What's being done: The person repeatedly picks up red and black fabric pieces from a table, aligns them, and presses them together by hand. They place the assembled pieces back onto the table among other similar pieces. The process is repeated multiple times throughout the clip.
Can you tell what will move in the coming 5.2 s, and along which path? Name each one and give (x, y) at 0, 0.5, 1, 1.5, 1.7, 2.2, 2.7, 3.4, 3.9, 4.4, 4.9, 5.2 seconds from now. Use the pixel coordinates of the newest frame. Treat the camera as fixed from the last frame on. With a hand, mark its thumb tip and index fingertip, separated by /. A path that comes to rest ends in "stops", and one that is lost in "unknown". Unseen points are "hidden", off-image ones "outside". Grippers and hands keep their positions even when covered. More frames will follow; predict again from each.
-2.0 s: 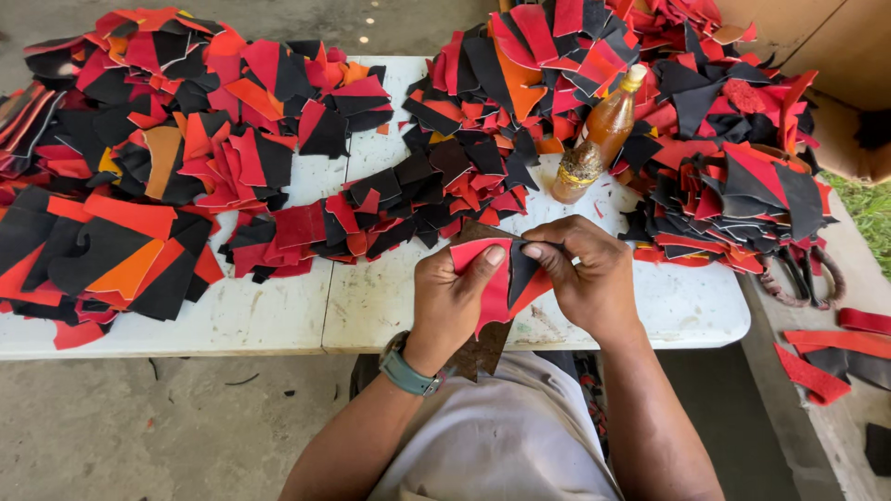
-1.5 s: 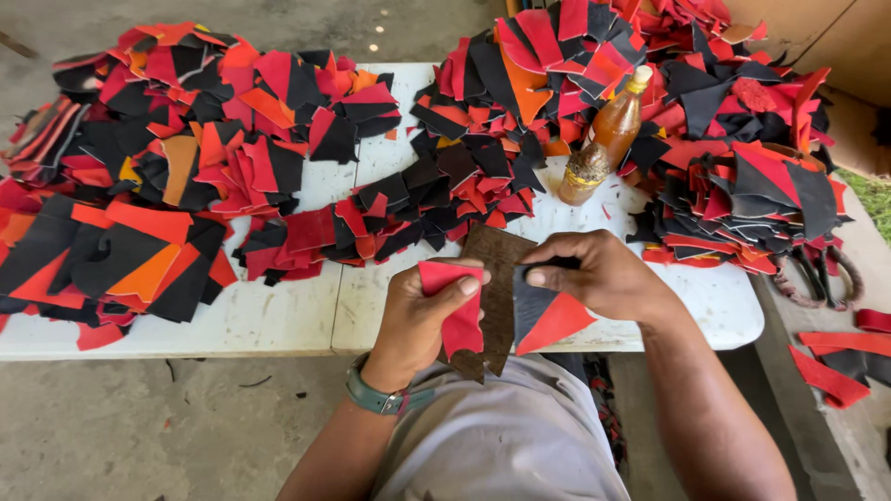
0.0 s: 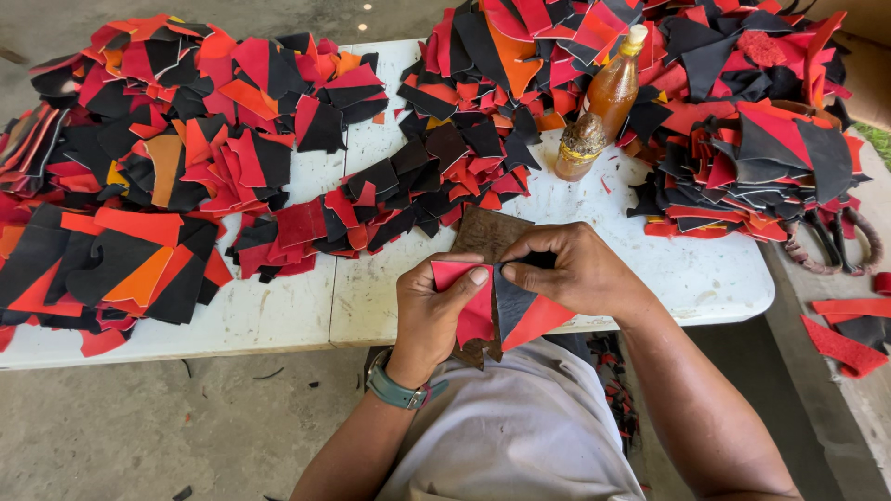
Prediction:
red fabric piece: (468, 298) (472, 288) (471, 283) (471, 279) (473, 268) (472, 245) (465, 244) (471, 257) (474, 259) (472, 260) (477, 250) (472, 249)
black and orange-red fabric piece: (526, 309) (531, 304) (526, 301) (527, 304) (532, 280) (512, 190) (516, 188) (527, 198) (527, 204) (521, 204) (514, 195) (511, 194)
left hand: (482, 273)/(480, 263) (485, 280)/(484, 250) (486, 277)/(481, 249) (492, 278)/(485, 257) (481, 255)/(473, 235) (490, 248)/(483, 214) (481, 242)/(485, 230) (490, 253)/(482, 238) (491, 253)/(471, 236) (490, 257)/(484, 247) (510, 262)/(506, 246) (501, 263)/(500, 249)
right hand: (510, 273)/(506, 267) (515, 277)/(511, 265) (513, 277)/(509, 264) (507, 278)/(507, 267) (515, 247)/(522, 208) (528, 205)/(513, 191) (512, 222)/(507, 201) (512, 240)/(510, 203) (509, 243)/(513, 220) (510, 244)/(503, 213) (520, 227)/(513, 216) (518, 229)/(512, 221)

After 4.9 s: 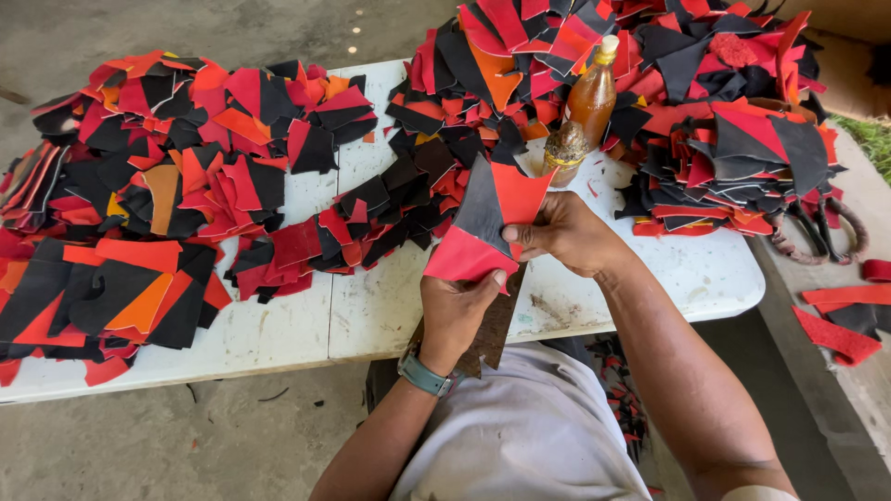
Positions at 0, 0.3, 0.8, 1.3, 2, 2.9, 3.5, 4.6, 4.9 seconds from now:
red fabric piece: (468, 259) (463, 258) (461, 264) (461, 271) (463, 276) (459, 271) stops
black and orange-red fabric piece: (500, 203) (497, 203) (505, 207) (513, 216) (515, 220) stops
left hand: (500, 269)/(496, 253) (492, 270)/(490, 257) (482, 268)/(481, 258) (482, 270)/(480, 265) (484, 278)/(483, 261) (481, 272)/(466, 255) (486, 277)/(481, 260) (494, 284)/(489, 260) (495, 285)/(488, 266)
right hand: (508, 234)/(501, 224) (507, 236)/(501, 228) (507, 251)/(503, 239) (508, 260)/(505, 236) (516, 266)/(506, 246) (505, 266)/(502, 248) (506, 261)/(502, 239) (517, 276)/(511, 243) (513, 277)/(507, 237)

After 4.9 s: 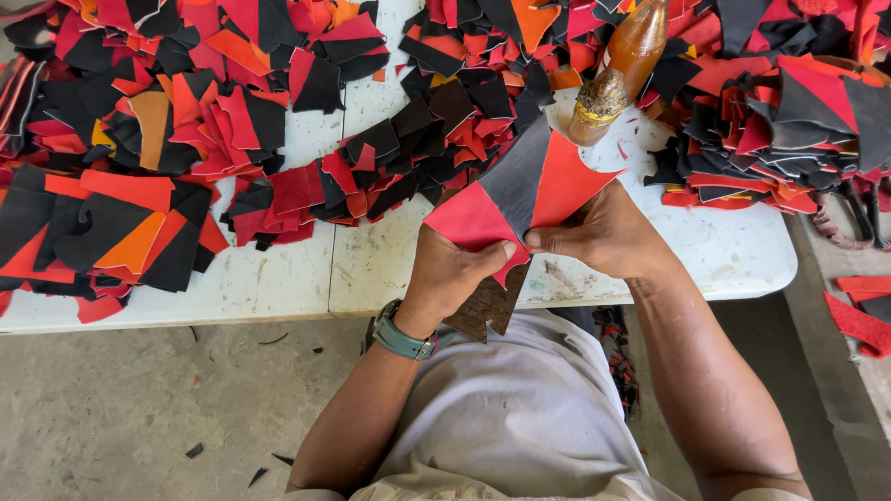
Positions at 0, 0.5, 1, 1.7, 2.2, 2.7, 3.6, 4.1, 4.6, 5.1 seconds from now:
red fabric piece: (475, 224) (478, 228) (478, 228) (473, 226) (476, 222) (477, 228) (479, 218) (480, 204) (478, 210) (478, 224)
black and orange-red fabric piece: (542, 178) (542, 182) (544, 182) (541, 179) (544, 176) (544, 186) (563, 198) (555, 178) (558, 184) (548, 212)
right hand: (531, 239)/(528, 194) (530, 243)/(525, 198) (530, 242)/(530, 191) (531, 242)/(526, 209) (536, 241)/(532, 214) (530, 245)/(527, 201) (531, 249)/(533, 227) (533, 235)/(536, 214) (529, 236)/(531, 216) (523, 252)/(527, 233)

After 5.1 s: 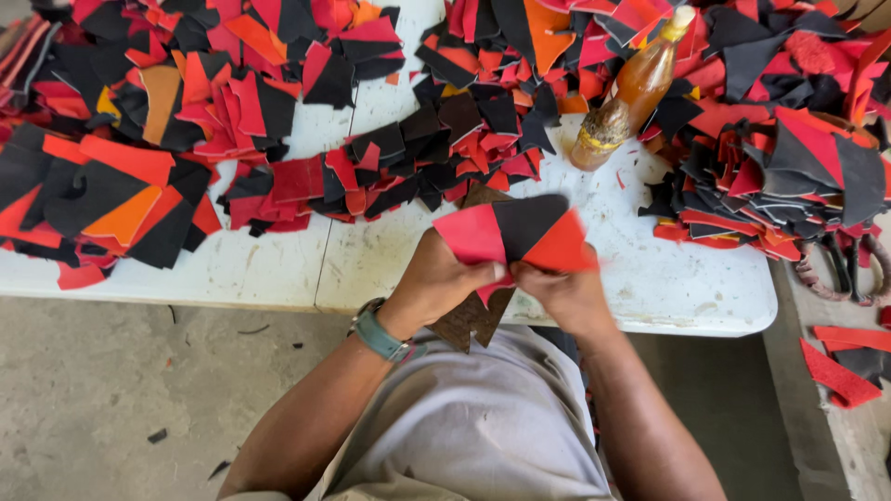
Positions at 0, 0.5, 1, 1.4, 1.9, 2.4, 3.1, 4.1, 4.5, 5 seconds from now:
red fabric piece: (473, 237) (511, 256) (522, 275) (517, 284) (511, 283) (530, 278) (561, 234) (525, 305) (543, 288) (530, 281)
black and orange-red fabric piece: (543, 232) (467, 210) (473, 264) (473, 260) (466, 263) (476, 259) (489, 223) (464, 311) (483, 303) (484, 292)
left hand: (501, 269)/(500, 237) (463, 231)/(454, 195) (433, 266)/(425, 239) (437, 281)/(418, 238) (429, 285)/(409, 246) (431, 269)/(411, 232) (516, 251)/(518, 228) (500, 286)/(484, 279) (518, 257)/(505, 255) (509, 252)/(493, 253)
right hand: (514, 270)/(520, 251) (528, 248)/(536, 220) (532, 263)/(545, 253) (532, 276)/(559, 240) (515, 294)/(532, 254) (537, 264)/(549, 259) (531, 260)/(528, 255) (511, 277)/(515, 265) (535, 247)/(528, 250) (533, 241)/(538, 218)

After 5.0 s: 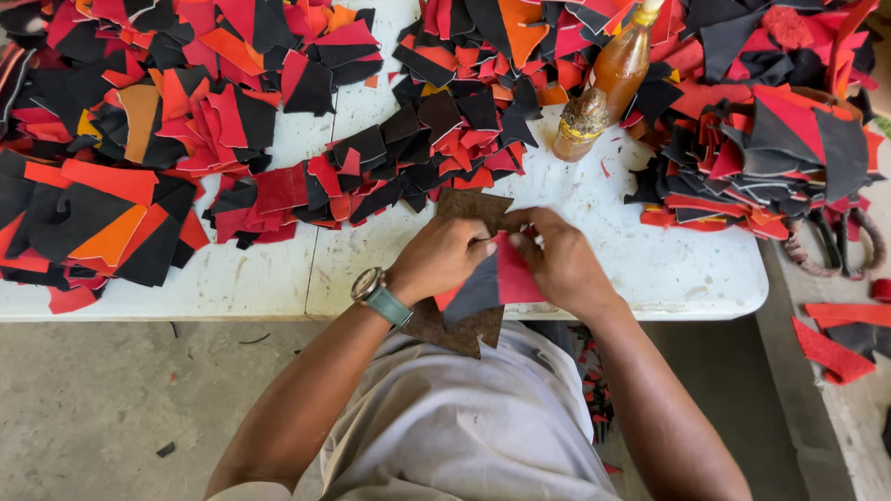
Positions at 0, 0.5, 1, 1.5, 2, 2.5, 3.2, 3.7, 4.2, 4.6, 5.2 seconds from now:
red fabric piece: (517, 274) (510, 278) (508, 276) (506, 279) (507, 247) (510, 261) (536, 251) (528, 253) (53, 165) stops
black and orange-red fabric piece: (472, 288) (479, 277) (479, 276) (478, 278) (473, 269) (470, 268) (482, 253) (479, 268) (51, 212) stops
left hand: (494, 247)/(479, 249) (481, 301)/(476, 260) (481, 301)/(479, 261) (481, 301)/(479, 260) (478, 301)/(475, 247) (478, 297)/(461, 244) (467, 279)/(443, 235) (457, 273)/(445, 256) (45, 198)/outside (160, 181)/(134, 174) (308, 144)/(303, 134)
right hand: (516, 235)/(521, 211) (503, 251)/(499, 250) (508, 270)/(504, 269) (511, 269)/(505, 268) (487, 297)/(490, 256) (511, 297)/(511, 273) (537, 252)/(545, 243) (536, 254)/(541, 238) (527, 256)/(531, 237) (500, 235)/(505, 224) (426, 190)/(424, 139)

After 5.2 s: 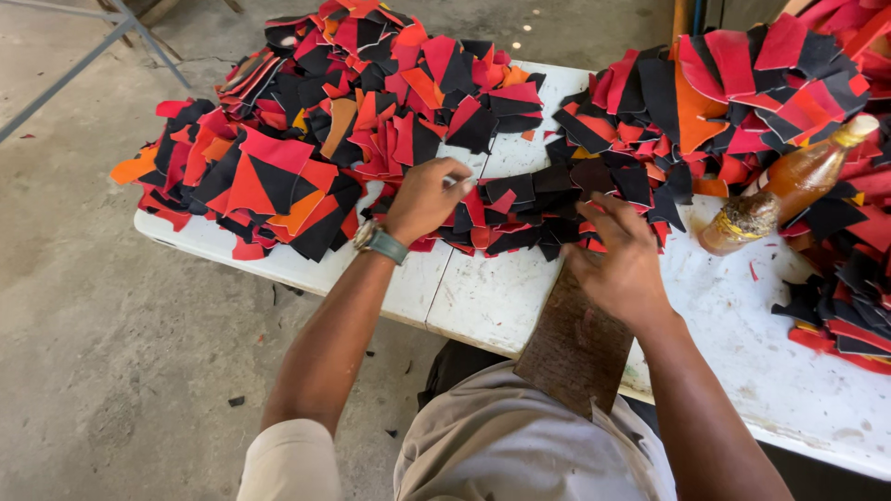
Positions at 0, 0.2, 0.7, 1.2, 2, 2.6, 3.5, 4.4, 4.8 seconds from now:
red fabric patch with black stripe: (436, 211) (436, 211) (436, 211) (436, 211) (465, 199) (410, 139) (587, 335) stops
left hand: (470, 182)/(467, 173) (507, 156)/(507, 156) (441, 220)/(437, 183) (460, 227)/(451, 193) (464, 184)/(464, 177) (378, 124)/(386, 129) (568, 320)/(571, 307) (552, 300)/(573, 305) (548, 297)/(571, 306)
right hand: (569, 250)/(583, 204) (544, 250)/(557, 188) (516, 241)/(513, 178) (517, 250)/(507, 201) (499, 256)/(500, 200) (501, 249)/(497, 183) (647, 286)/(610, 292) (630, 321)/(617, 296) (688, 275)/(620, 290)

